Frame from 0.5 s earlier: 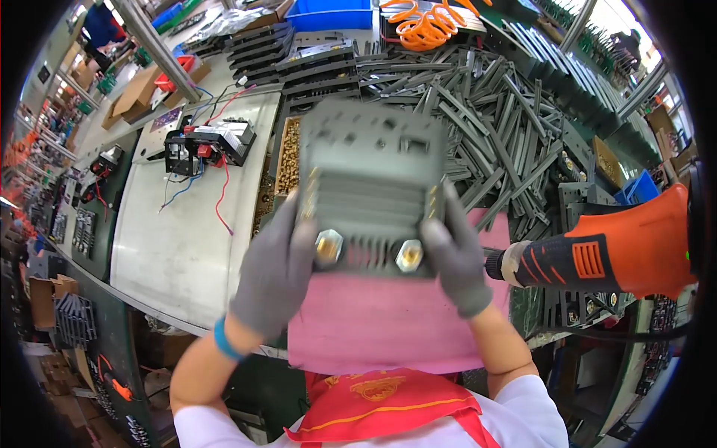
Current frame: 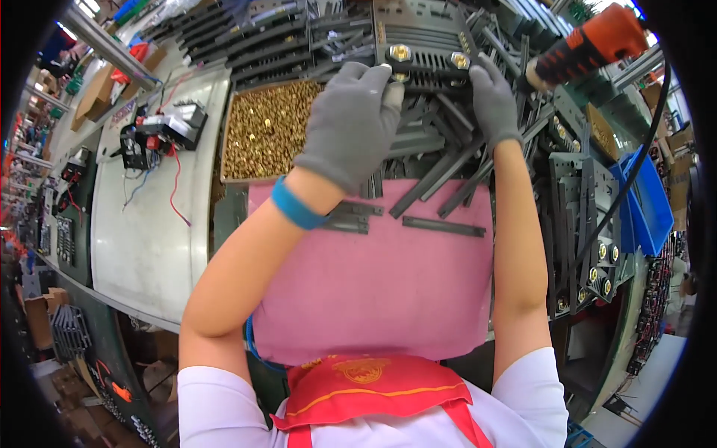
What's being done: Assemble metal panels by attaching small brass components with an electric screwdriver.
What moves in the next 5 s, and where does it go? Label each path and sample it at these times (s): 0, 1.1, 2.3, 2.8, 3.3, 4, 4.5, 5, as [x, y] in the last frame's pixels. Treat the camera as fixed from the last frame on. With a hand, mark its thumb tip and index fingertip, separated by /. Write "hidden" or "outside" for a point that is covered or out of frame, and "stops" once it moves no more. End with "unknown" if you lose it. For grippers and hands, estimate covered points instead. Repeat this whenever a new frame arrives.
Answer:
assembled gray metal panel with slats: [423, 45] hidden hidden hidden hidden hidden [421, 65] [421, 65]
bunch of gray metal strips: [345, 216] [313, 297] [296, 289] stops
set of gray metal strips: [444, 213] [430, 218] [439, 291] [431, 290] [419, 297] [441, 289] [421, 300] [421, 300]
gray metal strip: hidden hidden [408, 240] [408, 240] [390, 231] [400, 229] stops
gray metal panel with two brass terminals: hidden hidden hidden hidden hidden hidden [597, 254] [591, 229]
left hand: [391, 87]/[376, 81] [319, 316]/[299, 279] [406, 296]/[414, 286] [391, 290]/[393, 285] [353, 243]/[351, 237] [405, 318]/[428, 295] [298, 313]/[288, 287] [288, 325]/[284, 297]
right hand: [473, 65]/[480, 56] [479, 186]/[453, 153] [468, 241]/[457, 227] [426, 219]/[427, 202] [442, 289]/[437, 280] [460, 259]/[455, 248] [601, 297]/[622, 258] [602, 276]/[608, 243]

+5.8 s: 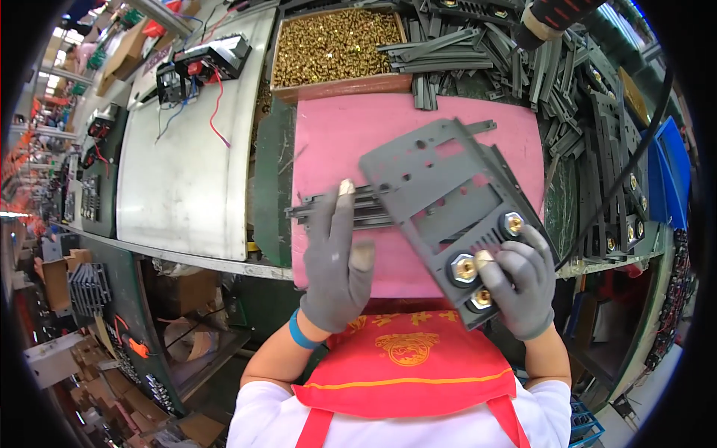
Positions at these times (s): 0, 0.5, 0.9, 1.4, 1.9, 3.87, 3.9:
gray metal panel with two brass terminals: [443, 202] [349, 163] [334, 202] stops
gray metal panel with two brass terminals: [476, 241] [476, 233] [474, 212] stops
orange and black electric screwdriver: [555, 17] [555, 17] [555, 17] [555, 17] outside [562, 216] [562, 216]
handful of small brass screws: hidden hidden hidden hidden [363, 47] [476, 208] [477, 208]
left hand: [386, 241]/[352, 184] [221, 157]/[254, 136] [276, 156]/[276, 156] [369, 43]/[365, 28] [370, 41]/[353, 46] [464, 175]/[488, 211] [465, 175]/[489, 209]
right hand: [488, 270]/[481, 257] [477, 281]/[461, 266] [463, 267]/[446, 241] [622, 81]/[637, 59] outside [641, 223]/[630, 190] [642, 226]/[631, 191]

